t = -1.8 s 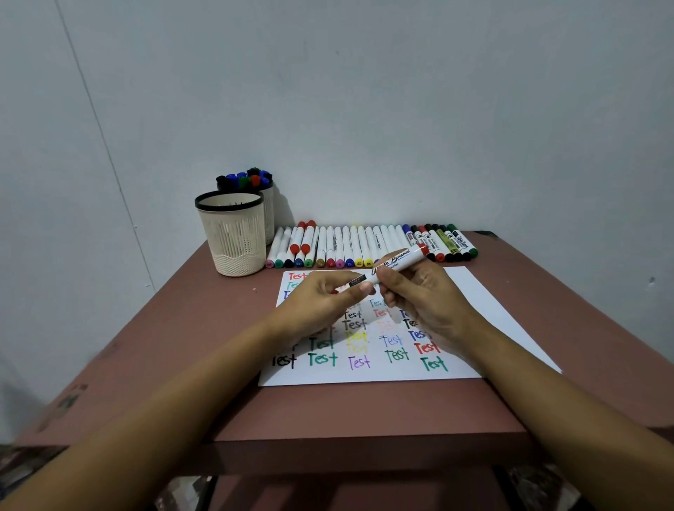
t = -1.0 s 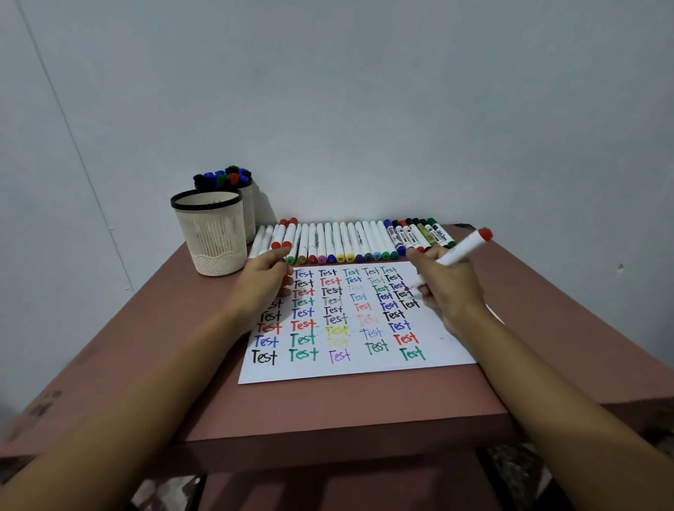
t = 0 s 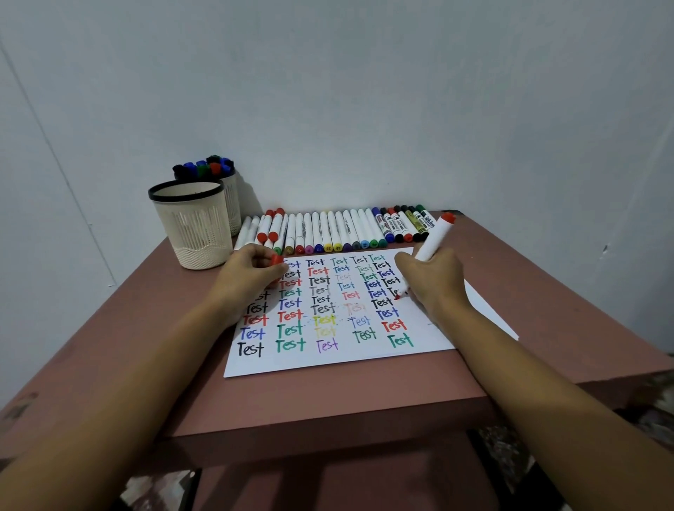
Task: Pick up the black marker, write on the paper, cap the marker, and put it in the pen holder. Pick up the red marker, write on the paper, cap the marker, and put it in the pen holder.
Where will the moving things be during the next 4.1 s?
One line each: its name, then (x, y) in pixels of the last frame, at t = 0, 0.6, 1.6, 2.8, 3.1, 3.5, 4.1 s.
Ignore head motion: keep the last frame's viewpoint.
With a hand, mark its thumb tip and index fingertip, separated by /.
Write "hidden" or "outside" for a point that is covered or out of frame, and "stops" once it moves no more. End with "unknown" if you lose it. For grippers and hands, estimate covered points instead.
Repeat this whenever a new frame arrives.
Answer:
red whiteboard marker: (425, 254) (428, 252) (431, 251) (435, 243) (407, 242) (373, 251) (368, 247)
left hand: (289, 262)/(281, 254) (290, 264)/(283, 257) (290, 265)/(282, 255) (298, 259)/(301, 245) (322, 270)/(329, 253) (327, 270)/(330, 257) (338, 263)/(331, 267)
right hand: (401, 257)/(407, 262) (409, 254)/(412, 263) (411, 253)/(415, 261) (397, 218)/(407, 243) (380, 245)/(373, 245) (353, 251)/(354, 249) (345, 246)/(342, 255)

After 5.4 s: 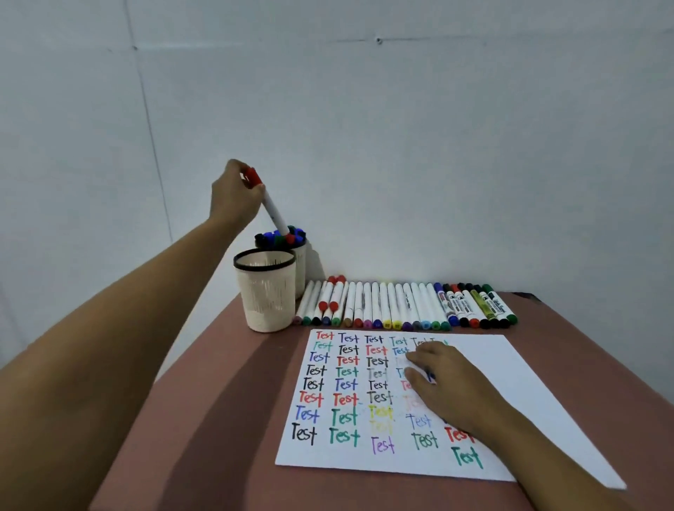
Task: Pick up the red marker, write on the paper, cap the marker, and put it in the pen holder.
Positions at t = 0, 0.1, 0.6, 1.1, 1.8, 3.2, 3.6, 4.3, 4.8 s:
red whiteboard marker: (269, 204) (264, 206) (262, 200) (262, 220) hidden hidden hidden hidden hidden
red whiteboard marker: (336, 294) (336, 294) (336, 294) (336, 294) (336, 294) (335, 291) (363, 292) (411, 343) (425, 353)
left hand: (257, 183)/(249, 172) (252, 187)/(246, 176) (249, 181)/(245, 169) (254, 205)/(253, 192) (281, 217)/(284, 206) (332, 341)/(329, 334) (317, 328)/(322, 310) (383, 352)/(379, 337) (409, 365)/(393, 362)
right hand: (403, 360)/(400, 339) (402, 361)/(397, 340) (401, 356)/(395, 337) (401, 356)/(396, 335) (402, 357)/(397, 336) (338, 300)/(333, 300) (369, 291)/(367, 282) (446, 321)/(436, 331) (420, 347)/(412, 352)

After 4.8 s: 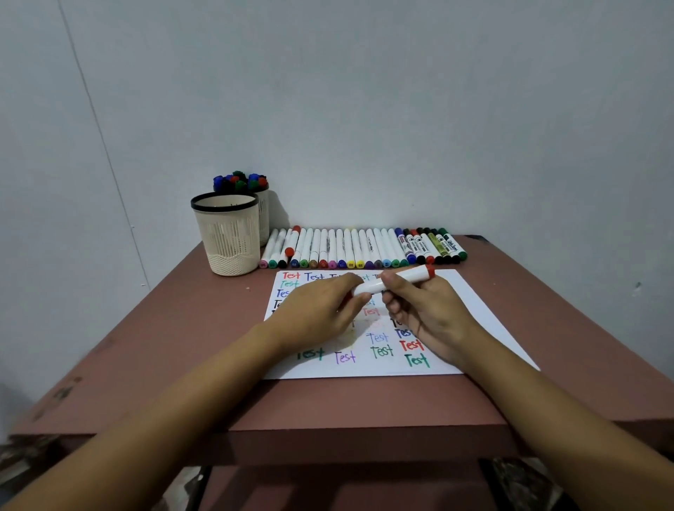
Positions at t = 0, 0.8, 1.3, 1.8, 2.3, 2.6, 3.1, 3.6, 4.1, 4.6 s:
red whiteboard marker: (388, 281) (437, 272) (460, 278) (456, 286) (452, 288) (462, 286) (457, 285) (458, 284) (461, 283) (470, 283)
left hand: (373, 293)/(358, 294) (329, 259)/(332, 260) (312, 279)/(305, 255) (315, 281)/(311, 270) stops
right hand: (383, 275)/(376, 282) (443, 247)/(428, 263) (422, 284)/(436, 293) (424, 299)/(431, 304) (423, 298)/(428, 307) (433, 293)/(443, 303) (427, 293)/(434, 304) (430, 292)/(434, 301) (437, 291)/(438, 298) (445, 290)/(452, 302)

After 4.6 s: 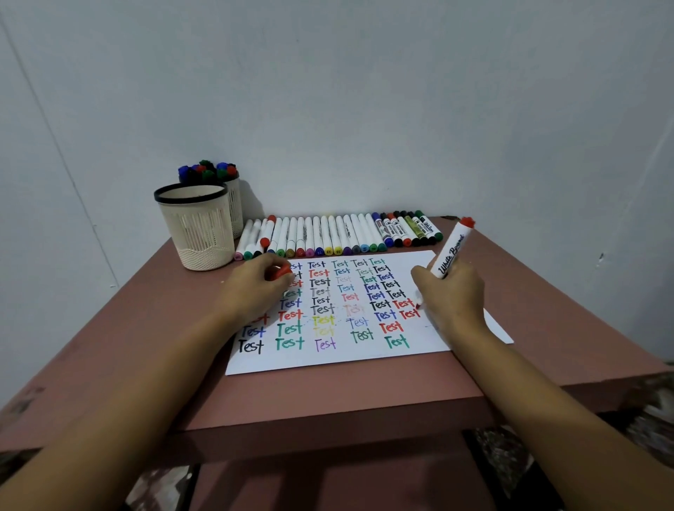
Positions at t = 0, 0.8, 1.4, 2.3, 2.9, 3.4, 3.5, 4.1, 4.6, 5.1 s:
red whiteboard marker: (444, 261) (369, 238) (351, 251) (344, 248) (192, 137) (193, 150) (197, 155) hidden hidden hidden
left hand: (292, 270)/(288, 259) (319, 273)/(315, 254) (326, 269)/(322, 267) (306, 257)/(312, 261) (175, 109)/(167, 100) (181, 134)/(184, 132) (191, 143)/(182, 127) (220, 133)/(224, 124) (274, 267)/(266, 247) (276, 273)/(271, 262)
right hand: (421, 270)/(428, 281) (343, 238)/(346, 241) (325, 251)/(330, 260) (328, 250)/(326, 243) (320, 288)/(326, 267) (317, 284)/(320, 262) (316, 283)/(320, 260) (318, 282)/(320, 260) (321, 284)/(324, 270) (266, 229)/(271, 223)

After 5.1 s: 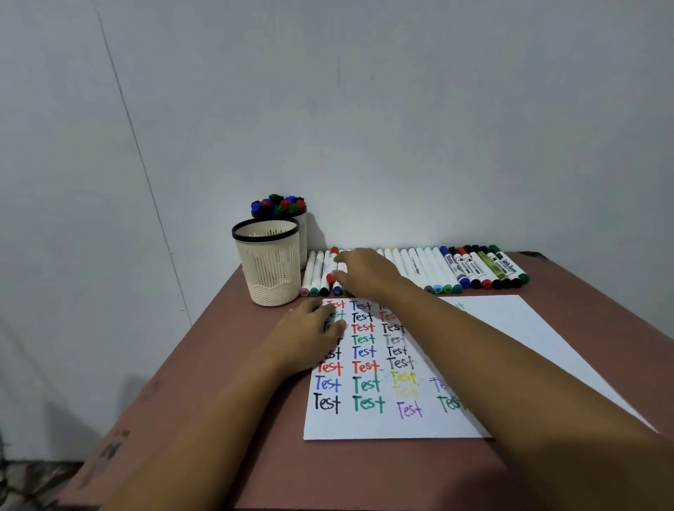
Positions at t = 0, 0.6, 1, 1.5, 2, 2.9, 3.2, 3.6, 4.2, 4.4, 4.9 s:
red whiteboard marker: (332, 264) (353, 254) (383, 296) (409, 312) (408, 314) (515, 308) (582, 330) (549, 340) (546, 342) (554, 339) (548, 340)
left hand: (344, 316)/(337, 301) (337, 308)/(336, 295) (361, 311)/(360, 273) (395, 325)/(386, 314) (405, 329)/(404, 338) (334, 309)/(338, 286) (348, 308)/(344, 287) (354, 312)/(352, 286) (356, 316)/(350, 296) stops
right hand: (333, 267)/(336, 260) (351, 250)/(348, 248) (423, 282)/(405, 285) (401, 301)/(408, 324) (408, 301)/(401, 314) (465, 298)/(470, 301) (511, 316)/(548, 343) (502, 348)/(532, 361) (500, 352)/(523, 363) (508, 347)/(535, 365) (504, 348)/(533, 363)

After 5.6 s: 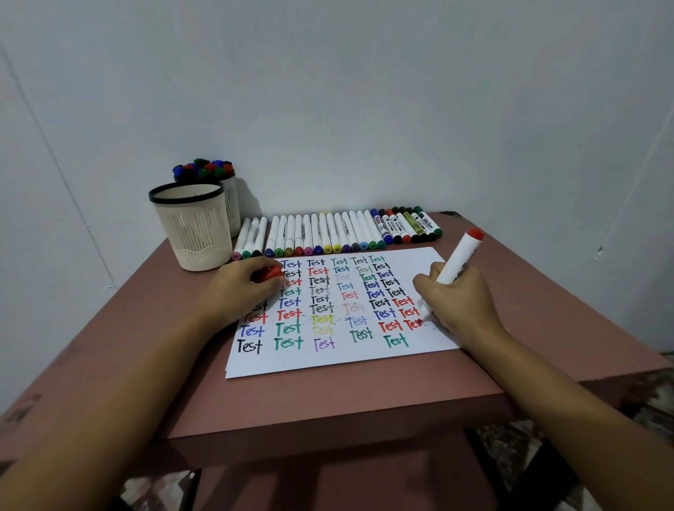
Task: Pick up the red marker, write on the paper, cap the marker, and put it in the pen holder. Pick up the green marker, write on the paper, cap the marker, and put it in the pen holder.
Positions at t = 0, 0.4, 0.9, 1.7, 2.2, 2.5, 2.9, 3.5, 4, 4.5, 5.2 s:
red whiteboard marker: (450, 273) (448, 270) (458, 269) (392, 234) (346, 251) (337, 254) (339, 258) (312, 237) (184, 135) (180, 149) hidden
left hand: (286, 272)/(280, 256) (286, 274)/(279, 256) (284, 272)/(280, 255) (301, 272)/(304, 248) (313, 273)/(309, 253) (314, 268)/(316, 254) (317, 267)/(326, 264) (272, 233)/(280, 232) (158, 107)/(153, 98) (159, 125)/(160, 111) (205, 158)/(207, 160)
right hand: (421, 279)/(439, 291) (424, 279)/(438, 291) (429, 273)/(444, 283) (363, 233)/(360, 237) (328, 247)/(331, 248) (319, 255)/(320, 255) (319, 263)/(312, 259) (348, 224)/(341, 232) (329, 279)/(328, 264) stops

